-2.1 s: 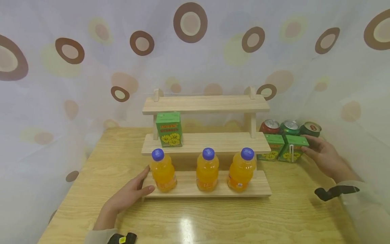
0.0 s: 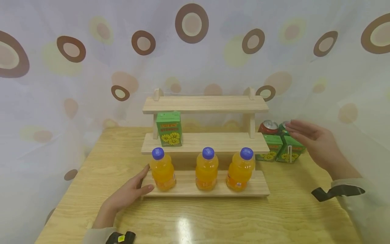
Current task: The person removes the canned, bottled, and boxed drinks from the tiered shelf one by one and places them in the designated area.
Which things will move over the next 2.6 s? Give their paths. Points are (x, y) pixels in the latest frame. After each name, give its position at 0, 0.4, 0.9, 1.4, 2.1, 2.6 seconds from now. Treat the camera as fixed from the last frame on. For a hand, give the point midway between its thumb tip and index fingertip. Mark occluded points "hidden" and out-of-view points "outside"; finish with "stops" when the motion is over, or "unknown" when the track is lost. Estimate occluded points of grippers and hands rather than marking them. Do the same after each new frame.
right hand: (291, 128) (274, 125) (248, 119) (224, 117) (191, 119) (179, 123)

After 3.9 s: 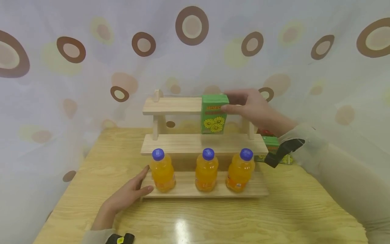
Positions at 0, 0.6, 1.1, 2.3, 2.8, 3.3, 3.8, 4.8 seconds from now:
green drink carton: (214, 114) (253, 116) (295, 124) (331, 147) (320, 151) (315, 153) stops
right hand: (223, 103) (261, 107) (300, 115) (337, 138) (327, 143) (319, 145) (327, 142) (296, 145)

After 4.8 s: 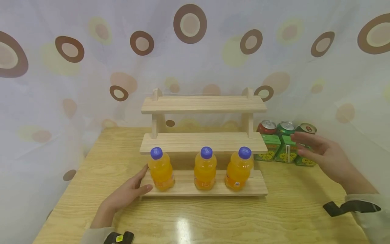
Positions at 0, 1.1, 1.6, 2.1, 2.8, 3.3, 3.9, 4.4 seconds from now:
orange juice bottle with blue cap: (239, 169) (239, 169) (239, 169) (239, 169) (252, 169) (272, 167) (289, 163) (278, 162)
right hand: (296, 143) (258, 153) (247, 159) (242, 162) (256, 161) (276, 160) (293, 156) (282, 156)

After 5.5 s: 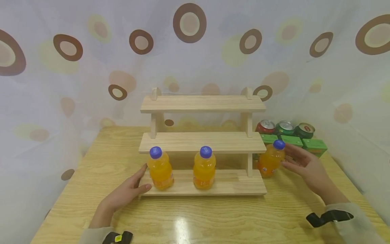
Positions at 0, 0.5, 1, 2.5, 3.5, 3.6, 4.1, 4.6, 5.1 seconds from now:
orange juice bottle with blue cap: (204, 169) (204, 169) (204, 169) (204, 168) (220, 170) (223, 170) (244, 170) (273, 173) (295, 175)
right hand: (285, 152) (299, 159) (279, 162) (210, 159) (224, 161) (228, 161) (250, 162) (279, 164) (301, 165)

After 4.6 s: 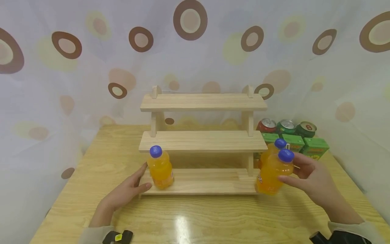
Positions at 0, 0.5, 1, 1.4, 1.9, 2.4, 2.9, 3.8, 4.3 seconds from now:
orange juice bottle with blue cap: (274, 173) (297, 175) (300, 168) (296, 165) stops
right hand: (280, 164) (302, 164) (304, 156) (300, 155) (299, 156) (324, 152) (311, 157) (230, 155) (197, 155)

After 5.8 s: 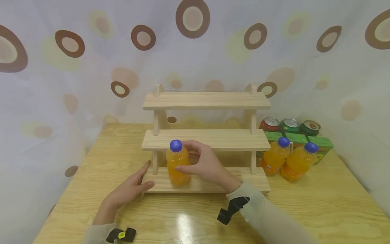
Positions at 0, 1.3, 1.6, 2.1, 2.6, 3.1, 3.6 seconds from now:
orange juice bottle with blue cap: (178, 163) (290, 177) (316, 181) (337, 177) (328, 168) (324, 166) (323, 166)
right hand: (181, 156) (295, 166) (322, 170) (342, 167) (331, 158) (326, 156) unknown

